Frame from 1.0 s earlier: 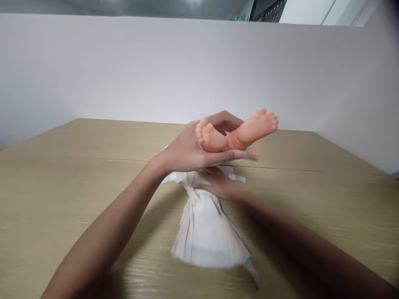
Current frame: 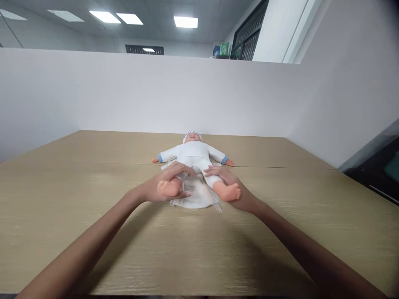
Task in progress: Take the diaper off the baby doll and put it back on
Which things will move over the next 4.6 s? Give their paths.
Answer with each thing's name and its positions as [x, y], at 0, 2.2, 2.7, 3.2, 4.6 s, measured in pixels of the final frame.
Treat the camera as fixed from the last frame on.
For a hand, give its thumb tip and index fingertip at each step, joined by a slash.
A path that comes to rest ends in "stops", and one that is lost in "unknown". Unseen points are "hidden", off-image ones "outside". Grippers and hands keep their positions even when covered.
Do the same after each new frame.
baby doll in white outfit: [193, 161] [193, 174] stops
white disposable diaper: [196, 191] [194, 169] [191, 179] stops

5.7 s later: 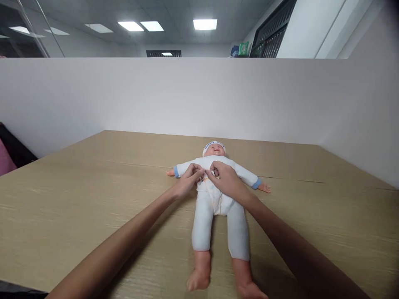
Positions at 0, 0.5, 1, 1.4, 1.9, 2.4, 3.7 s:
white disposable diaper: [216, 196] [221, 192] [221, 192] [221, 191] [220, 193] [222, 195] [222, 202]
left hand: [206, 169]/[201, 173] [222, 224]/[217, 228] [219, 209]/[208, 213] [217, 209]/[215, 209] [216, 206]/[203, 192] [219, 203]/[216, 201] [199, 178]/[191, 174]
right hand: [207, 171]/[214, 175] [226, 222]/[223, 219] [228, 212]/[234, 218] [227, 218]/[227, 214] [235, 206]/[239, 202] [230, 206]/[231, 208] [241, 180]/[243, 179]

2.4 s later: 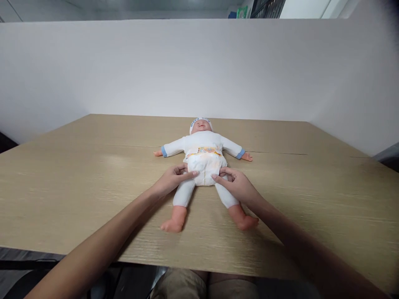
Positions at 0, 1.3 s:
white disposable diaper: [204, 167] [208, 175]
left hand: [200, 173]/[199, 173] [185, 155]/[177, 151]
right hand: [211, 176]/[214, 179] [226, 154]/[229, 154]

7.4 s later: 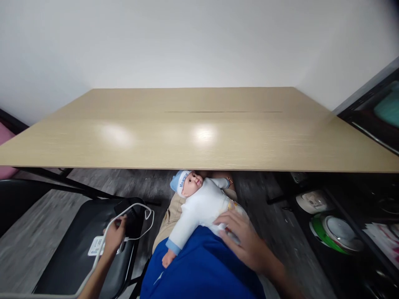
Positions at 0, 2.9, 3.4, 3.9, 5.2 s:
baby doll in white outfit: [212, 209] [202, 223] [193, 212] [190, 218] [212, 176]
white disposable diaper: [232, 218] [225, 185] [222, 174] [222, 174] hidden
left hand: [132, 213]/[131, 225] [244, 242]/[239, 234] [201, 196]/[207, 193] [218, 202]/[221, 193] [181, 156]/[176, 152]
right hand: [220, 231]/[214, 226] [234, 194]/[237, 186] [237, 193]/[238, 179] unknown

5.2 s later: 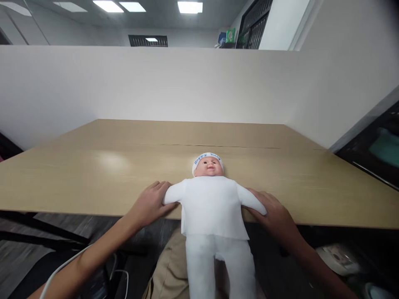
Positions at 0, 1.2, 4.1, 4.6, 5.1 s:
baby doll in white outfit: [215, 230] [203, 146] [205, 142] stops
left hand: [177, 200]/[173, 193] [182, 142]/[175, 136] unknown
right hand: [247, 204]/[243, 192] [217, 142]/[219, 137] [229, 146]/[232, 146] [233, 156]/[231, 148] [259, 267]/[259, 257]

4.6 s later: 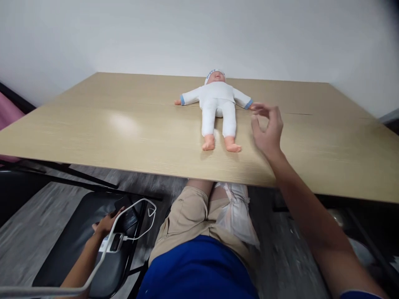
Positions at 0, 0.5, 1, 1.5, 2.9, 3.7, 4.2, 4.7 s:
baby doll in white outfit: [218, 100] [218, 100] [218, 100] [218, 100] [218, 100] [214, 86] [216, 86] [218, 87]
white disposable diaper: [236, 212] [236, 212] [237, 212] [259, 263] [215, 173] [214, 159] [212, 127] hidden
right hand: [254, 119]/[254, 110] [255, 218]/[256, 211] [243, 207]/[241, 209] [265, 250]/[258, 229] [210, 176]/[205, 157] [205, 153]/[202, 137] [203, 108]/[202, 99] unknown

